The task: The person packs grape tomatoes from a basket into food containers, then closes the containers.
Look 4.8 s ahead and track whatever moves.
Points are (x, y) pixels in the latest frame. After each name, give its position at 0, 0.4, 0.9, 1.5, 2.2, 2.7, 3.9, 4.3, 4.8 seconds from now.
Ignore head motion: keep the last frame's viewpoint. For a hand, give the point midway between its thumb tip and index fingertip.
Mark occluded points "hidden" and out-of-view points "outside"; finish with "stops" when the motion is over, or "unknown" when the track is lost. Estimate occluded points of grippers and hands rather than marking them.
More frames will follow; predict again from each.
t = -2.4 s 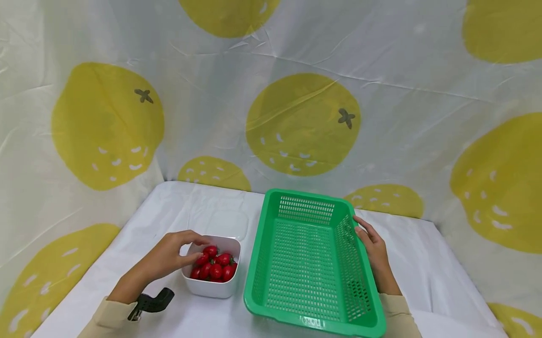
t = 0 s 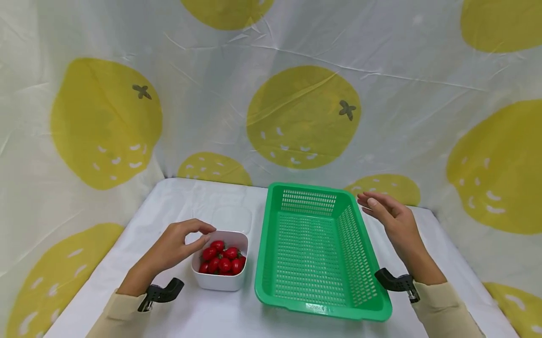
translucent plastic container lid: (225, 215) (225, 215) (225, 215) (225, 215) (225, 215) (225, 215) (222, 212) (222, 208) (226, 201)
left hand: (216, 236) (215, 224) (218, 202) (220, 186) (219, 195) (220, 197) (215, 193) (213, 191) (217, 181)
right hand: (375, 200) (337, 185) (275, 182) (246, 190) (243, 196) (244, 197) (245, 190) (249, 187) (251, 186)

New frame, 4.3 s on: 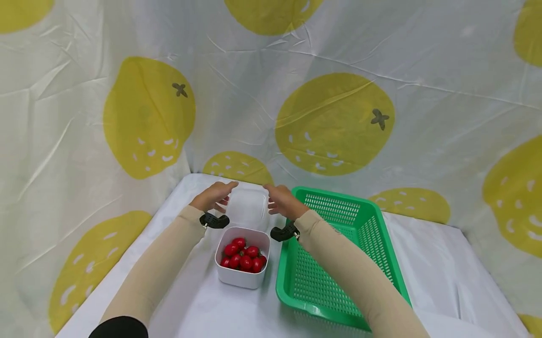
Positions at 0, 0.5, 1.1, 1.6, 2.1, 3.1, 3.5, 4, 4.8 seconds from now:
translucent plastic container lid: (248, 207) (253, 200) (259, 196) (255, 206) (251, 220) (243, 245) (242, 248) stops
left hand: (239, 189) (244, 180) (246, 182) (239, 199) (236, 217) (228, 251) (226, 258) (227, 256) (233, 247)
right hand: (274, 188) (277, 187) (287, 192) (284, 205) (278, 216) (264, 241) (259, 248) (261, 248) (261, 255)

